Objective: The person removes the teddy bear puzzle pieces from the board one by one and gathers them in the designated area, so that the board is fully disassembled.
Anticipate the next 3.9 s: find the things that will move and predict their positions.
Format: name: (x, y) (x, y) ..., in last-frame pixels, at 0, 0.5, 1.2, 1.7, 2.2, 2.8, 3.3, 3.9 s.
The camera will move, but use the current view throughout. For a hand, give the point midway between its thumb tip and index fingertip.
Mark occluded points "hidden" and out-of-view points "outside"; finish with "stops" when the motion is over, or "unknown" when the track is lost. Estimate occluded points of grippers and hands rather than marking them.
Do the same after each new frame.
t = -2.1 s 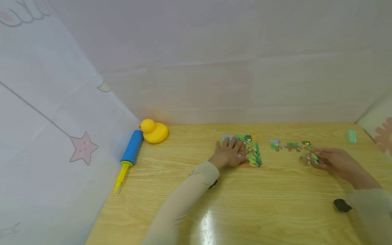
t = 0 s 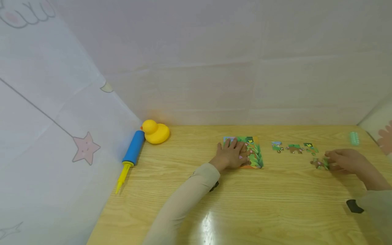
right hand: (324, 153) (315, 146) (276, 139) (254, 142) (247, 145) (242, 145) stops

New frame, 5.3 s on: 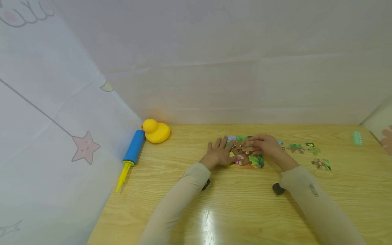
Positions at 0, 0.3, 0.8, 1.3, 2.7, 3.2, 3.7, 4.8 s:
brown bear body puzzle piece: (246, 150) (250, 149) (257, 147) (271, 146) (300, 161) stops
right hand: (245, 141) (250, 141) (257, 141) (269, 141) (298, 155) (300, 156) (302, 152) (305, 153)

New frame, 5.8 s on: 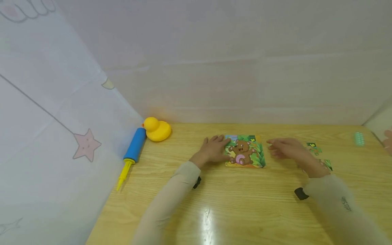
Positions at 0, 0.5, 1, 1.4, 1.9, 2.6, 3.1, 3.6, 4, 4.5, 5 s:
brown and pale yellow puzzle piece: (233, 150) (233, 150) (233, 150) (233, 150) (232, 150) (233, 149) (234, 149) (242, 148) (257, 148) (274, 149) (284, 156)
right hand: (264, 141) (241, 141) (231, 144) (233, 146) (232, 145) (232, 144) (232, 144) (239, 142) (252, 142) (268, 143) (279, 147)

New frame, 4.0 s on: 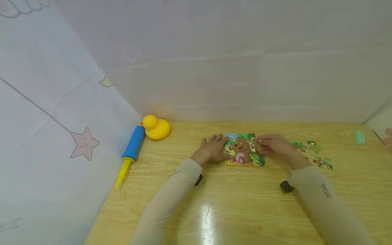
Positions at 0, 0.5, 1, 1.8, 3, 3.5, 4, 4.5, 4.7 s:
brown and pale yellow puzzle piece: (257, 146) (274, 148) (283, 154) (285, 158) (286, 159) (286, 159) (286, 159) hidden hidden
right hand: (252, 140) (268, 142) (279, 146) (281, 148) (286, 148) (287, 148) (285, 148) (271, 148) (265, 148)

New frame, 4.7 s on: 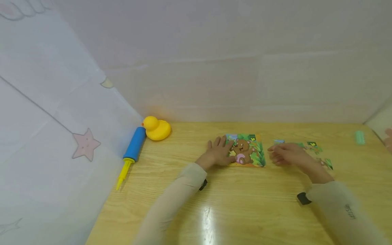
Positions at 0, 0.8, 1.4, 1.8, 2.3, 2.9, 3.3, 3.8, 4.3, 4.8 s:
left hand: (230, 148) (241, 149) stops
right hand: (265, 149) (252, 147) (252, 146) (252, 149) (251, 150) (250, 149) (250, 150) (249, 149) (251, 150) (258, 147)

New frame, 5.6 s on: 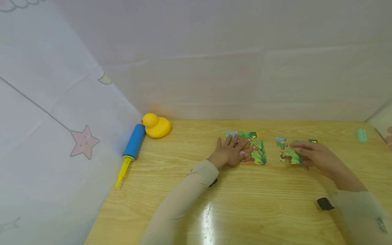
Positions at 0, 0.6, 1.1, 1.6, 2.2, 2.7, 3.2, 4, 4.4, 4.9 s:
green leafy corner puzzle piece: (293, 157) (320, 166) (332, 173) (336, 177) stops
right hand: (288, 146) (314, 156) (327, 163) (331, 169) (329, 169) (339, 164) (343, 165) (285, 146) (263, 145) (251, 148)

